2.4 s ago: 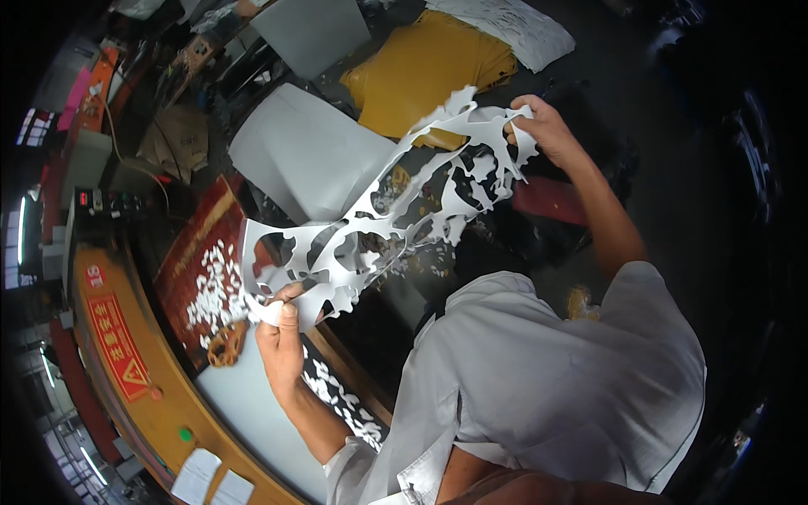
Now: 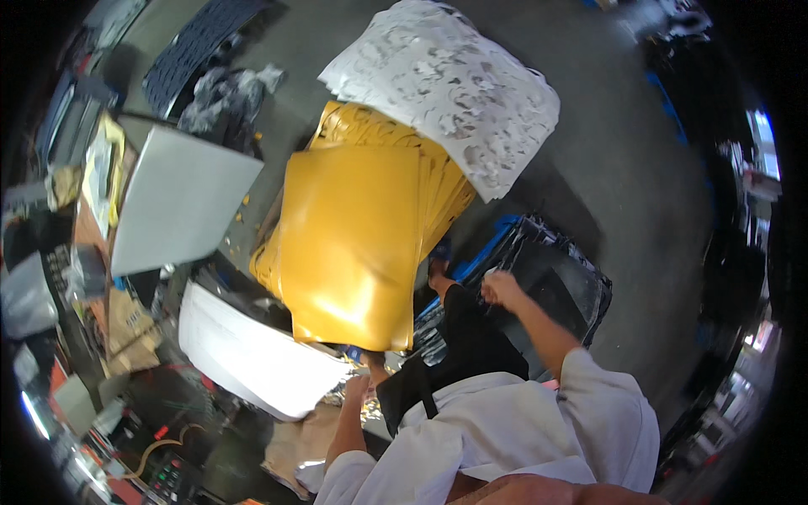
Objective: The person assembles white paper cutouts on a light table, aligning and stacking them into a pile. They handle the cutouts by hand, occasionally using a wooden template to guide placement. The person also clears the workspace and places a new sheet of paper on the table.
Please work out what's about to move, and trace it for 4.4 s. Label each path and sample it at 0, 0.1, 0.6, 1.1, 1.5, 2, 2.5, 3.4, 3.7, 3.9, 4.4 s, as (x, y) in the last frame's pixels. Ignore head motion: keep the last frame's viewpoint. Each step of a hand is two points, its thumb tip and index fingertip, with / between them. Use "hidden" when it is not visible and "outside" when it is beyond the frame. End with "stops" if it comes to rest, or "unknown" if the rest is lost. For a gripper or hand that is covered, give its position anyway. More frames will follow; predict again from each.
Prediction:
large white sheet: (259, 353) (259, 353) (259, 353) (272, 366) (251, 404) (212, 397) (229, 477) outside outside outside outside
left hand: (367, 375)/(369, 379) (366, 393)/(371, 399) (341, 427)/(347, 422) (337, 430)/(335, 429) (310, 412)/(314, 413) (362, 465)/(369, 464) (317, 501)/(285, 493) outside outside outside outside
right hand: (481, 277)/(478, 280) (485, 308)/(482, 307) (329, 333)/(335, 336) (291, 382)/(295, 376) (261, 431)/(255, 421) (184, 452)/(183, 444) outside outside outside outside outside

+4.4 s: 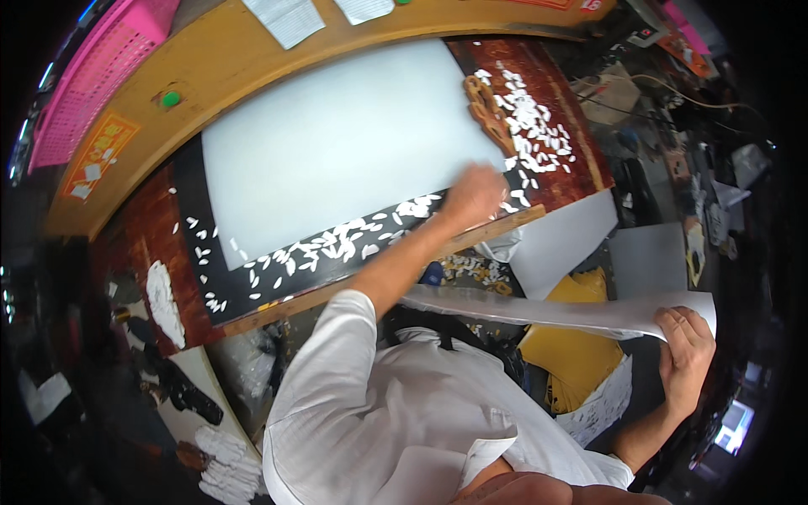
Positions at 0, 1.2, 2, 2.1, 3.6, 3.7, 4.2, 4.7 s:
large white sheet: (568, 313) (355, 180) (328, 190) (328, 186) (322, 144) (318, 144) (323, 137) (323, 137)
brown wooden cutting template: (489, 114) (489, 114) (489, 114) (489, 114) (477, 94) (481, 96) (455, 111) (232, 171)
left hand: (499, 204)/(496, 193) (282, 253)/(296, 251) (261, 296)/(276, 304) (258, 291)/(272, 299) (244, 216)/(229, 206) (246, 217)/(231, 204) (268, 235)/(254, 213) (236, 234)/(224, 223)
right hand: (667, 333)/(667, 312) (287, 104)/(277, 83) (432, 204)/(436, 204) (429, 196)/(433, 196) (474, 114)/(485, 100) (475, 119)/(481, 96) (434, 116)/(442, 104) (234, 199)/(241, 178)

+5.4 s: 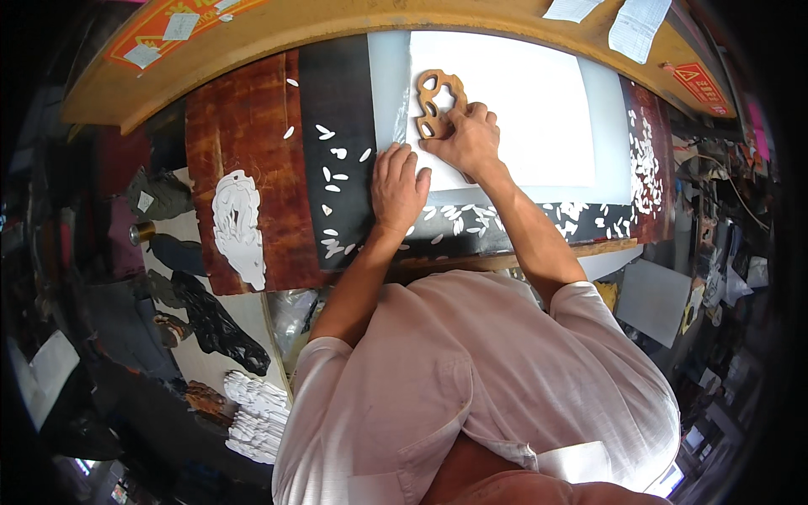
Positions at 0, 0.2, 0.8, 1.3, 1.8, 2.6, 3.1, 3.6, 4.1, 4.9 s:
brown wooden cutting template: (441, 109) (442, 111) (480, 101) hidden hidden (464, 72) (491, 130) (522, 129) (522, 133) (521, 146)
white openwork cutout: hidden hidden hidden hidden hidden hidden (467, 147) (450, 146) (435, 175) (461, 181)
sliding press table with cutting board: (461, 145) (461, 145) (478, 141) (516, 110) (563, 124) (464, 143) stops
left hand: (428, 172)/(415, 156) (429, 173)/(417, 156) (449, 214)/(451, 203) (501, 126)/(494, 126) (556, 132)/(542, 144) (444, 114)/(454, 128) (451, 183)/(446, 184) (452, 165)/(452, 167) (423, 181)/(432, 188) (445, 203)/(449, 207)
right hand: (428, 144)/(447, 123) (431, 144)/(449, 123) (529, 134)/(535, 119) outside/(502, 8) (620, 156)/(620, 161) (474, 111)/(482, 77) (496, 147)/(487, 112) (514, 169)/(516, 138) (507, 171)/(509, 146) (476, 248)/(477, 245)

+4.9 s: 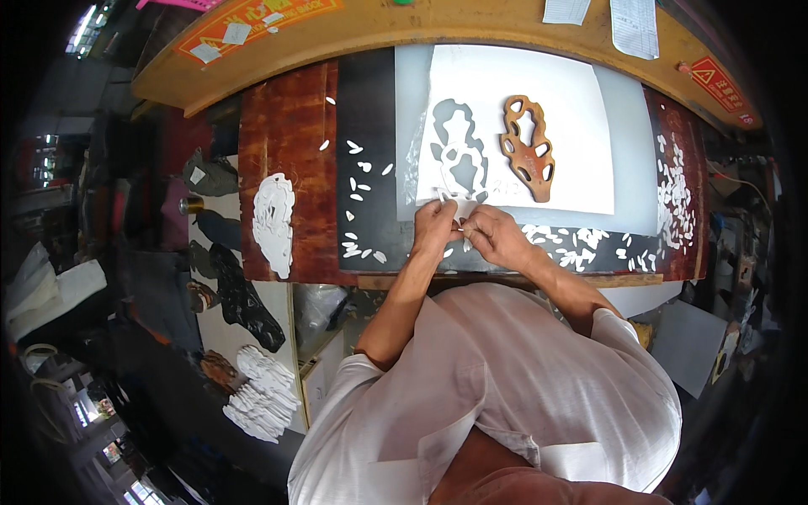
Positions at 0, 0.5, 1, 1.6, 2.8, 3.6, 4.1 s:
brown wooden cutting template: (526, 148) (526, 148) (526, 148) (526, 148) (520, 137) (529, 165) hidden
white openwork cutout: (461, 177) (435, 183) (437, 215) (425, 224) (287, 217) stops
sliding press table with cutting board: (492, 158) (492, 158) (492, 158) (492, 158) (492, 158) (500, 191) (538, 169)
left hand: (449, 198)/(454, 204) (436, 215)/(437, 210) (429, 212)/(429, 215) (411, 216)/(419, 216) (384, 190)/(373, 169) (435, 250)/(434, 243) (464, 171)/(448, 187)
right hand: (468, 239)/(469, 236) (464, 208)/(458, 206) (426, 194)/(417, 181) (464, 242)/(453, 233) (508, 170)/(519, 142) (549, 192)/(561, 169) (690, 170)/(701, 163)

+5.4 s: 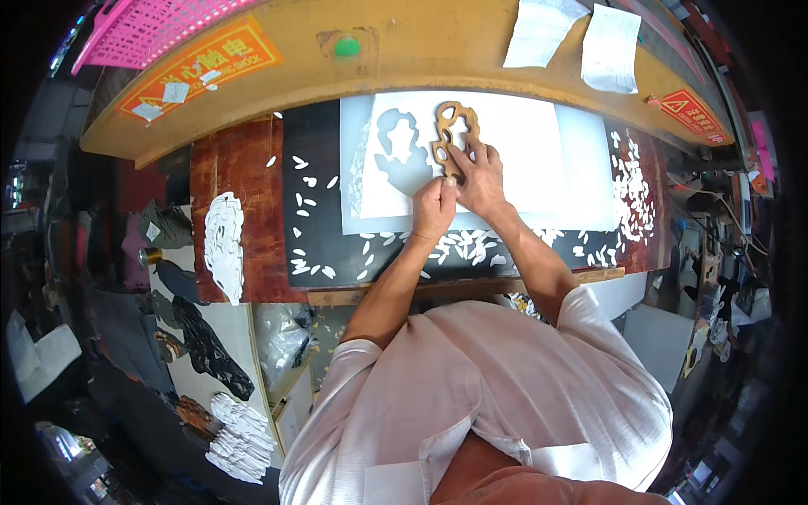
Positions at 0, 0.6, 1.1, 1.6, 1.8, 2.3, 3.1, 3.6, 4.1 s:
brown wooden cutting template: (456, 141) (492, 136) (520, 143) (522, 157) stops
white openwork cutout: hidden (467, 146) (383, 89) (413, 157) (420, 179) (418, 194) (409, 243) (409, 251) (438, 226)
left hand: (453, 182)/(456, 192) (488, 190)/(468, 157) (356, 93)/(362, 94) (396, 173)/(404, 166) (410, 200)/(417, 188) (398, 219)/(405, 208) (403, 280)/(409, 262) (410, 282)/(415, 264) (451, 238)/(456, 237)
right hand: (452, 181)/(453, 147) (501, 137)/(494, 119) (513, 173)/(517, 150) (435, 177)/(432, 158) (429, 198)/(429, 179) (468, 206)/(459, 198) (433, 234)/(435, 241) (443, 226)/(443, 234) (466, 243)/(469, 242)

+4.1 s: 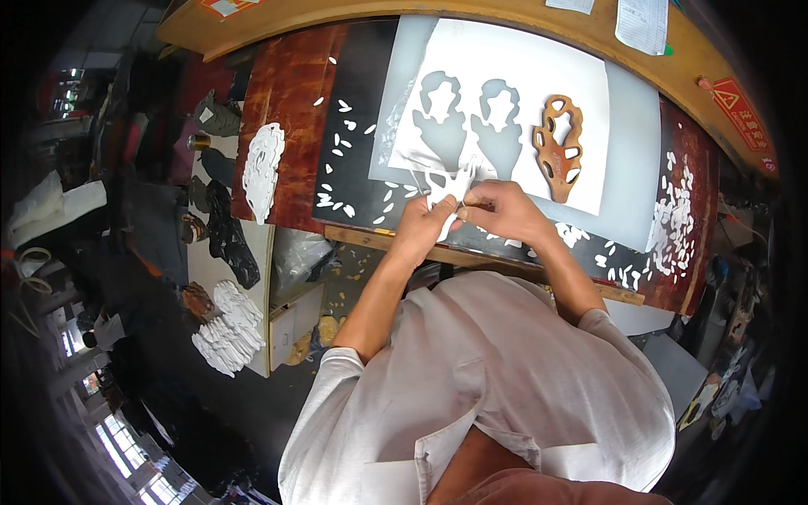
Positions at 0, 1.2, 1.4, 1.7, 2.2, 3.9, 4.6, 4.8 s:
white openwork cutout: (446, 187) (356, 158) (363, 166) (343, 176) (386, 207) (371, 205) (375, 211) (378, 211)
left hand: (454, 200)/(462, 203) (357, 158)/(374, 151) (363, 170)/(374, 162) (346, 191)/(359, 180) (367, 223)/(371, 252) (363, 217)/(352, 240) (368, 230)/(373, 247) (375, 237)/(379, 242)
right hand: (468, 209)/(471, 210) (385, 170)/(386, 172) (385, 179)/(395, 185) (371, 193)/(382, 207) (402, 229)/(398, 219) (371, 228)/(372, 233) (431, 171)/(415, 191) (372, 187)/(371, 175)

